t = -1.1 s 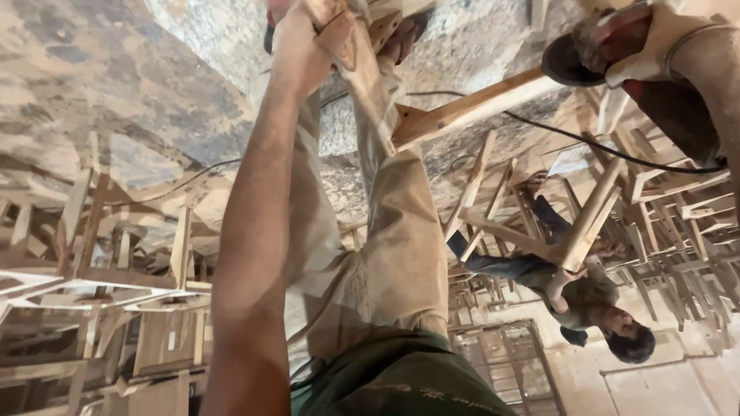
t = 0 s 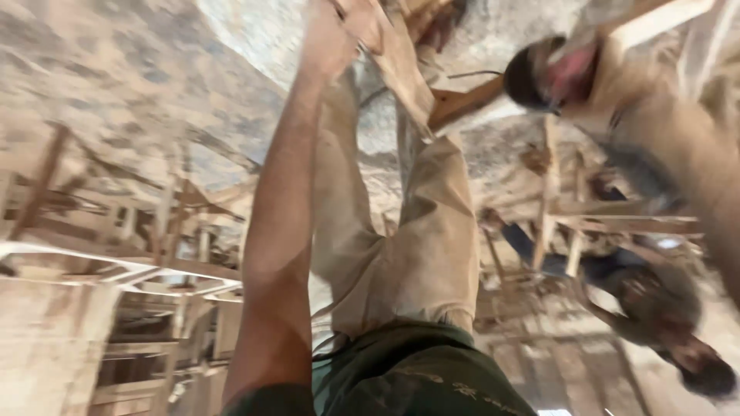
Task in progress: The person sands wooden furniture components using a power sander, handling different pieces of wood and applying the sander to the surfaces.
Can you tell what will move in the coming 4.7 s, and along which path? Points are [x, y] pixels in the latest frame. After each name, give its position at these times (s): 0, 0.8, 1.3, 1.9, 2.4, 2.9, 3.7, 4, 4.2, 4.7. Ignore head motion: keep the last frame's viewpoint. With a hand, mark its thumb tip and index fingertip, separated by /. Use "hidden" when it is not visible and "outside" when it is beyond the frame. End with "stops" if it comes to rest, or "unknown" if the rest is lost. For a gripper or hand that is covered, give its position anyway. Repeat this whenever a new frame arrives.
red angle grinder with black sanding disc: [567, 75] [563, 230] [570, 244] [540, 239] [584, 248] [575, 257] [558, 206] [587, 197] [542, 151] [507, 154]
wooden chair frame: [434, 81] [474, 70] [474, 70] [474, 70] [474, 70] [474, 70] [558, 113] [690, 185] stops
left hand: [372, 3]/[365, 2] [396, 164]/[386, 158] [400, 147]/[391, 142] [467, 125]/[458, 115] [430, 112]/[419, 104] [410, 59]/[397, 51] [418, 9]/[417, 12] [472, 185]/[475, 179] [507, 268]/[502, 239] [487, 262]/[472, 198]
right hand: [576, 113]/[613, 48] [536, 265]/[589, 232] [547, 262]/[587, 247] [515, 258]/[560, 248] [559, 273]/[597, 255] [548, 284]/[582, 268] [538, 234]/[593, 205] [556, 220]/[614, 192] [513, 180]/[592, 148] [491, 184]/[569, 153]

